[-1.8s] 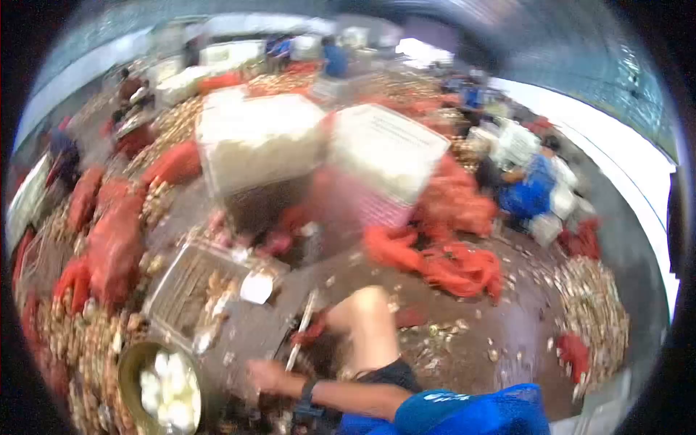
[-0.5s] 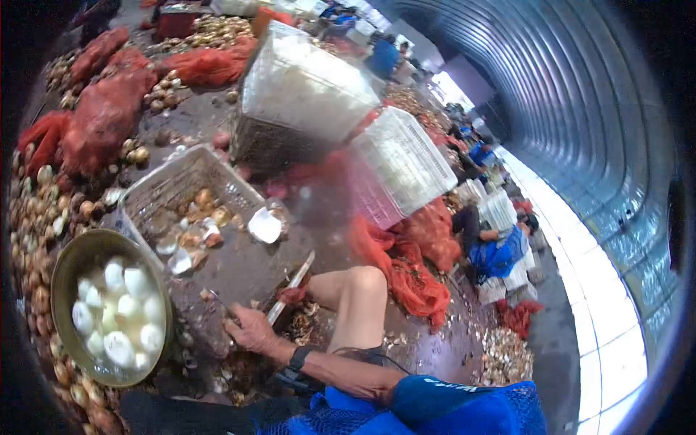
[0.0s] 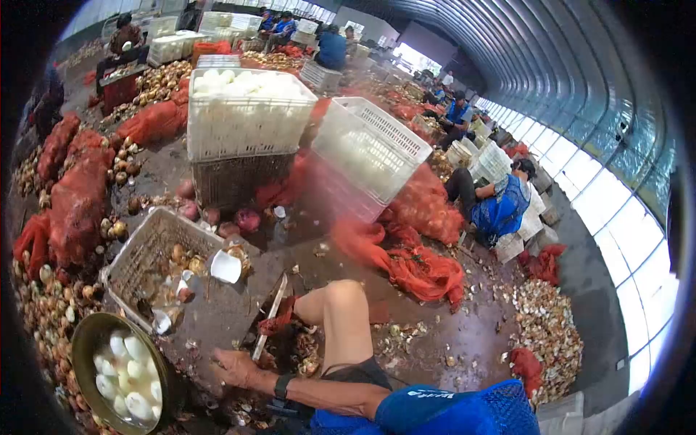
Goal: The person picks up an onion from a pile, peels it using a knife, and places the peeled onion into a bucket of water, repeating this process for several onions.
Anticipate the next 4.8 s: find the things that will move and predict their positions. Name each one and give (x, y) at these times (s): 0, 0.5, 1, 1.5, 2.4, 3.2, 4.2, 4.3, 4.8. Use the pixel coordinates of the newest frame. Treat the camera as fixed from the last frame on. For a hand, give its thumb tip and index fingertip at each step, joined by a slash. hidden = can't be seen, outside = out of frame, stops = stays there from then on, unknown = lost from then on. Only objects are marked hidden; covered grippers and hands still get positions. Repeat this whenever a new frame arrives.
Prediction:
small curved knife: (207, 353) (207, 356) (225, 357) (230, 355) (226, 371) (229, 369) (220, 373) stops
small yellow onion: hidden hidden (224, 370) (210, 379) (212, 379) (219, 378) (205, 376) stops
left hand: outside/(112, 434) (189, 416)/(160, 403) (232, 379)/(210, 355) (217, 386)/(191, 373) (222, 381)/(195, 370) (231, 382)/(204, 369) (208, 381)/(187, 374) stops
right hand: (212, 366)/(217, 356) (210, 368)/(217, 370) (215, 362)/(219, 367) (235, 378)/(238, 373) (235, 383)/(239, 378) (246, 379)/(246, 376) (237, 390)/(239, 384) (238, 391)/(240, 385) (235, 389)/(234, 382)

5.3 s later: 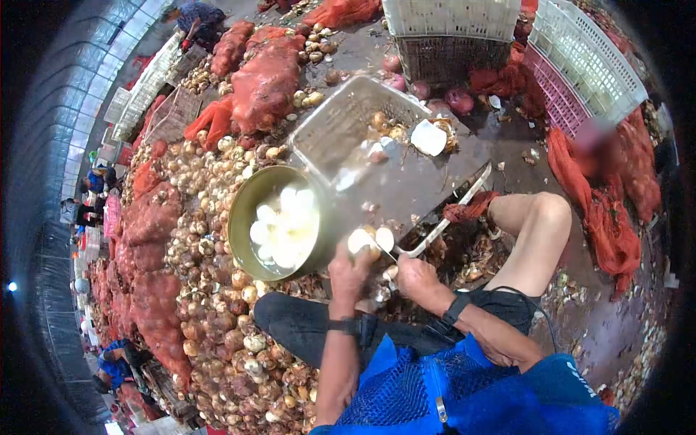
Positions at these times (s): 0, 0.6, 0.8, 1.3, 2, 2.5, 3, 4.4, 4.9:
left hand: (366, 249)/(352, 235) (371, 258)/(344, 238) (370, 263)/(345, 236) (374, 262)/(354, 241) (370, 257)/(349, 237) (377, 256)/(357, 237) (370, 260)/(352, 239) (373, 256)/(354, 238) (376, 255)/(357, 234)
right hand: (402, 269)/(404, 267) (405, 264)/(417, 258) (397, 264)/(410, 259) (386, 267)/(396, 263) (399, 272)/(409, 269) (400, 263)/(407, 260) (390, 267)/(397, 262) (389, 278)/(398, 270) (396, 274)/(403, 271)

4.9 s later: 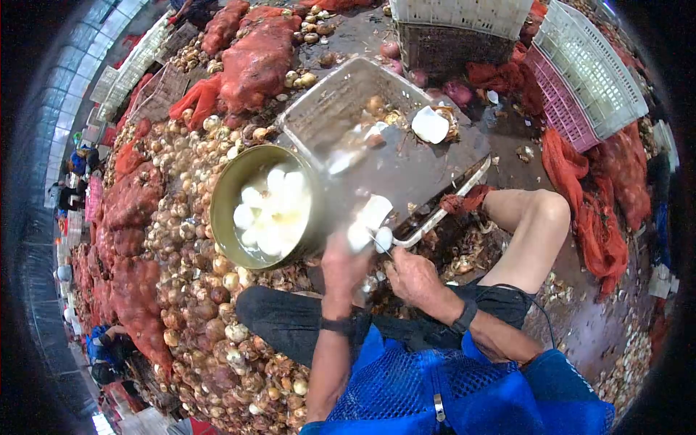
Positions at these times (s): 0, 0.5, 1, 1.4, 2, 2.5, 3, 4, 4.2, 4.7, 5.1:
small curved knife: (380, 246) (381, 246) (380, 240) (381, 236) (374, 240) (377, 233) (381, 240) (377, 240) (384, 237) (403, 205) (394, 207)
small yellow onion: (359, 236) (360, 235) (361, 235) (359, 235) (349, 238) (353, 238) (359, 244) (342, 240) (347, 241) (349, 245) (364, 251)
left hand: (371, 245)/(351, 221) (374, 244)/(352, 224) (372, 243)/(352, 222) (370, 242)/(351, 222) (361, 241)/(342, 226) (365, 242)/(343, 228) (370, 249)/(350, 232) (353, 245)/(334, 231) (354, 250)/(340, 230) (355, 260)/(343, 230) (372, 267)/(358, 234)
right hand: (391, 265)/(398, 262) (394, 267)/(400, 263) (395, 259)/(399, 255) (385, 255)/(394, 257) (386, 259)/(395, 253) (391, 247)/(396, 244) (395, 258)/(399, 256) (388, 264)/(398, 259) (379, 254)/(389, 247) (393, 231)/(389, 228) (378, 229)/(380, 236)

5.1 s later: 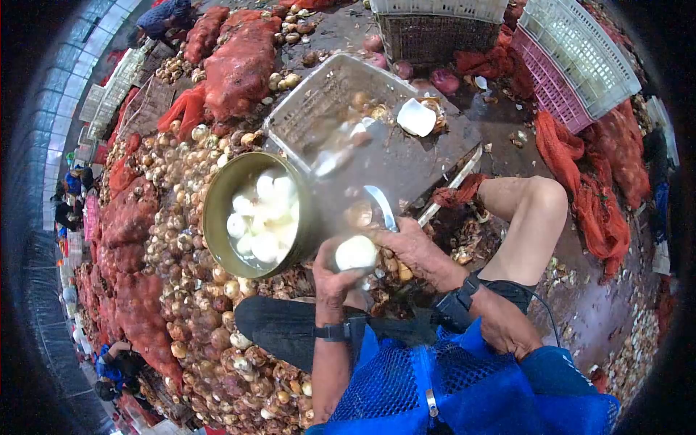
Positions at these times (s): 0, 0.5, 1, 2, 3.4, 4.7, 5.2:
small curved knife: (383, 207) (375, 218) (368, 188) hidden (371, 158) (362, 164) (404, 229)
small yellow onion: (356, 254) (347, 254) (298, 250) hidden hidden hidden hidden
large brown onion: hidden hidden hidden hidden hidden (210, 354) (373, 230)
left hand: (365, 270)/(349, 237) (343, 268)/(337, 237) (272, 255)/(289, 232) (249, 262)/(243, 251) (246, 307)/(232, 312) (226, 368)/(193, 354) (390, 243)/(351, 209)
right hand: (368, 231)/(371, 237) (373, 239)/(378, 226) (369, 210)/(373, 195) (377, 134)/(381, 123) (374, 179)/(379, 169) (362, 195)/(370, 186) (404, 246)/(411, 243)

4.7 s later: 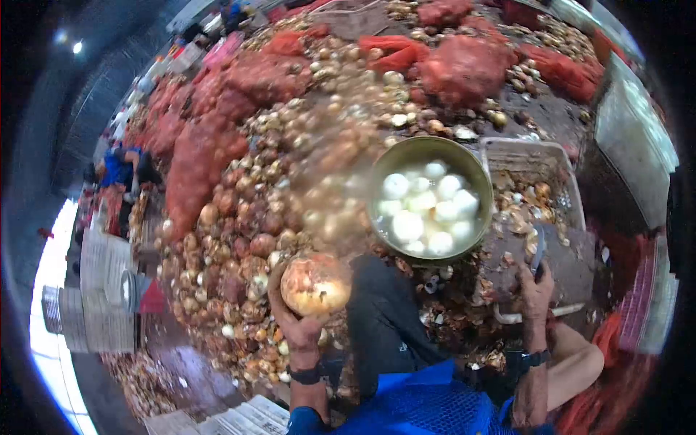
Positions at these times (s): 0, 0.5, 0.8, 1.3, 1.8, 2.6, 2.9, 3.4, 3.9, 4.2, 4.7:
small curved knife: (538, 249) (519, 315) (510, 311) (510, 303) (515, 300) (517, 289) (516, 289) (535, 293) (526, 277) (519, 281) (520, 276)
large brown onion: (315, 284) (512, 300) (508, 296) (511, 297) (519, 289) (510, 278) (506, 283) (508, 279) (516, 287) (527, 291) (508, 279)
left hand: (329, 314)/(285, 264) (512, 317)/(515, 273) (507, 315)/(510, 268) (511, 315)/(514, 271) (520, 307)/(524, 263) (511, 296)/(514, 259) (510, 298)/(508, 262) (504, 278)/(508, 263) (511, 298)/(511, 274) (530, 304)/(524, 272) (508, 294)/(503, 258)
right hand: (521, 269)/(526, 266) (511, 326)/(513, 327) (503, 326)/(509, 326) (502, 325)/(507, 325) (511, 317)/(514, 315) (514, 303)/(509, 306) (517, 291)/(515, 293) (532, 290)/(523, 293) (512, 292)/(518, 284) (514, 287)/(514, 287) (512, 282)/(517, 283)

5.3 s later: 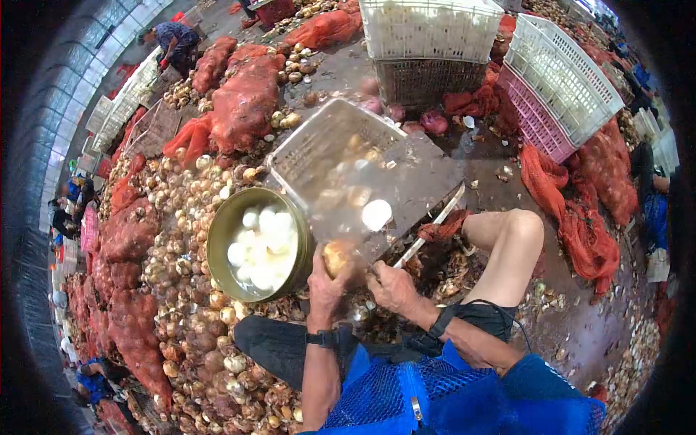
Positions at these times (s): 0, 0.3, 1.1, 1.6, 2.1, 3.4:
small curved knife: (365, 264) (366, 260) (363, 254) (366, 251) (375, 250) (371, 261)
large brown onion: (338, 258) (341, 257) (342, 256) (346, 253) (353, 254) (340, 263)
left hand: (349, 264)/(325, 244) (354, 261)/(328, 244) (359, 259)/(331, 242) (364, 257)/(336, 241) (369, 259)/(341, 241) (348, 268)/(325, 248)
right hand: (371, 276)/(377, 272) (372, 274)/(377, 269) (373, 273)/(377, 267) (381, 275)/(383, 267) (386, 272)/(387, 267) (380, 279)/(388, 273)

